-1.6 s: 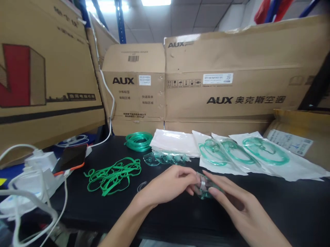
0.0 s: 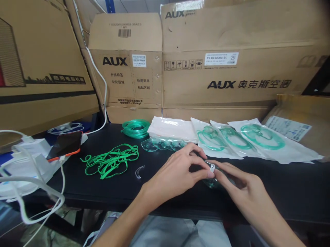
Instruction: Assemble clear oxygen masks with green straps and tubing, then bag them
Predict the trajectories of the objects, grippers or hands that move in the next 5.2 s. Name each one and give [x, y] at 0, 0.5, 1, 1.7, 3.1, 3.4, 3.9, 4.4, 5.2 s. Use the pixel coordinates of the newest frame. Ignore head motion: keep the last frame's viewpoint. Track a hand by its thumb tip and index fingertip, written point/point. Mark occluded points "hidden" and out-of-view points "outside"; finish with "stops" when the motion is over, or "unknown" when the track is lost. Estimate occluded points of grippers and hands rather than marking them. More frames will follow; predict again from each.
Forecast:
clear green oxygen mask: [212, 178] [211, 178] [212, 177] [208, 176] [183, 144] stops
metal nose clip: [212, 168] [209, 174] [203, 174] hidden [143, 172] stops
left hand: [215, 175]/[212, 174] [216, 189]/[213, 169] [210, 190]/[206, 172] [164, 178]/[159, 173] [170, 145]/[171, 138] stops
right hand: [211, 169]/[203, 162] [213, 167]/[215, 170] [210, 180]/[208, 169] [209, 179]/[207, 167] [183, 142]/[179, 133] [181, 141]/[179, 135] [177, 146]/[174, 144] [180, 146]/[177, 137] [180, 145]/[179, 139]

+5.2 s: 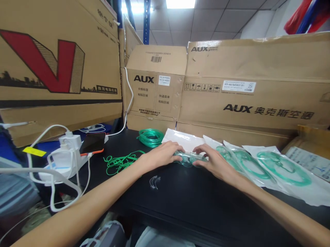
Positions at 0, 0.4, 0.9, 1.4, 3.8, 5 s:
clear green oxygen mask: [193, 159] [188, 160] [189, 159] [200, 161] stops
clear green oxygen mask: [223, 154] [223, 154] [223, 154] [223, 154] [223, 154] [210, 215]
green elastic strap: hidden hidden hidden hidden [207, 201] [201, 198]
coiled green tubing: [227, 157] [227, 157] [227, 157] [227, 157] hidden [244, 194]
white and clear packaging bag: [222, 152] [222, 152] [222, 152] [230, 161] [193, 144] [190, 142]
left hand: [183, 160]/[184, 153] [183, 159]/[185, 153] [184, 157]/[185, 150] [212, 149]/[203, 151] [189, 148]/[188, 144] [228, 210]/[218, 192]
right hand: [194, 161]/[192, 154] [193, 165]/[187, 155] [197, 166]/[189, 153] [243, 182]/[235, 170] unknown

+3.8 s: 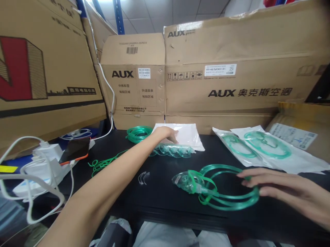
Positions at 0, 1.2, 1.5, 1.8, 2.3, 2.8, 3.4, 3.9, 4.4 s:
clear green oxygen mask: [187, 182] [195, 201] [200, 191] [205, 190] [200, 189] [200, 188] [183, 174] [181, 179] [179, 184]
green elastic strap: [200, 187] [194, 185] [192, 176] [201, 179] [201, 187] [201, 192] [192, 171] hidden hidden
coiled green tubing: hidden [216, 179] [211, 179] [213, 179] [214, 179] [214, 181] [217, 181] [220, 179] [224, 185]
left hand: [179, 140]/[178, 136] [210, 194]/[203, 178] [212, 179]/[203, 174] [220, 182]/[206, 161] [222, 204]/[209, 175] [210, 205]/[215, 183] [198, 184]/[193, 163] [213, 173]/[208, 172] [216, 174]/[203, 172]

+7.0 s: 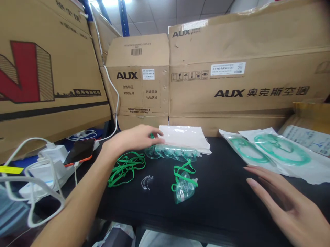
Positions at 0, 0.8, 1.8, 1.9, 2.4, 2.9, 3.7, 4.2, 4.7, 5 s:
clear green oxygen mask: [185, 189] [213, 187] [228, 193] [230, 193] [224, 196] [235, 198] [238, 201] [237, 199] [251, 206] [248, 204]
metal nose clip: [181, 196] hidden hidden hidden hidden hidden [252, 203] [251, 200] [266, 208] [257, 203]
green elastic strap: [184, 170] [200, 183] [207, 182] [210, 188] [210, 195] [210, 188] [213, 189] [219, 200] [193, 182] [180, 177]
left hand: [164, 141]/[163, 137] [199, 179]/[196, 184] [190, 171]/[191, 178] [201, 178]/[201, 177] [206, 180]/[204, 183] [196, 172]/[200, 169] [190, 174]/[195, 182] [216, 192]/[218, 201] [193, 171]/[196, 173] [171, 161]/[171, 158]
right hand: [250, 184]/[246, 171] [212, 197]/[206, 178] unknown

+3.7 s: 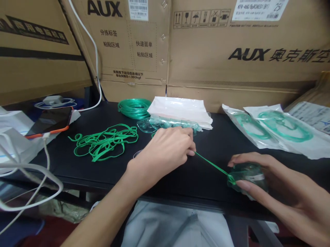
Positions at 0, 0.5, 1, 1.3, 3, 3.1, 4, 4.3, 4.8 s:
clear green oxygen mask: [249, 178] [247, 176] [264, 184] [255, 180] hidden [236, 176] [207, 129] [199, 133] [199, 138]
metal nose clip: [256, 178] [255, 175] [272, 183] [259, 177] hidden [226, 171] [204, 127] [197, 132] [197, 135]
green elastic strap: [211, 163] [217, 174] [191, 157] [176, 152] hidden hidden hidden hidden hidden
left hand: [189, 149]/[193, 157] [219, 168]/[220, 176] [193, 146]/[196, 148] [168, 135]/[167, 132] [137, 109]/[132, 107] [172, 123]/[167, 129] [211, 119]/[214, 133] [201, 129]/[207, 140] [206, 132]/[212, 139]
right hand: [238, 180]/[232, 160] [237, 183]/[233, 161] [253, 191]/[248, 168] [245, 186]/[239, 163] unknown

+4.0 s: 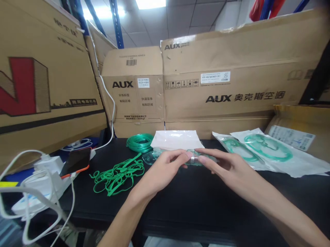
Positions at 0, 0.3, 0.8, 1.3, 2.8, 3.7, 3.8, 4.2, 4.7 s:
clear green oxygen mask: [196, 158] [191, 163] [192, 166] [195, 165] [198, 166] [201, 164] [201, 165] [209, 186] [215, 188]
metal nose clip: [193, 157] [189, 162] [190, 164] [194, 162] [195, 158] [191, 165] [192, 165] [171, 175] [145, 187]
left hand: [193, 153]/[198, 162] [189, 160]/[194, 168] [193, 162]/[198, 167] [195, 159]/[196, 161] [197, 164]/[198, 153] [195, 173]/[197, 159] [196, 172]/[196, 157] [171, 190]/[166, 189] [152, 192]/[156, 178]
right hand: [197, 156]/[193, 151] [193, 157]/[189, 152] [194, 160]/[190, 152] [192, 160]/[187, 152] [195, 159]/[190, 160] [196, 167]/[196, 160] [196, 166]/[197, 162] [208, 192]/[205, 183] [215, 192]/[213, 183]

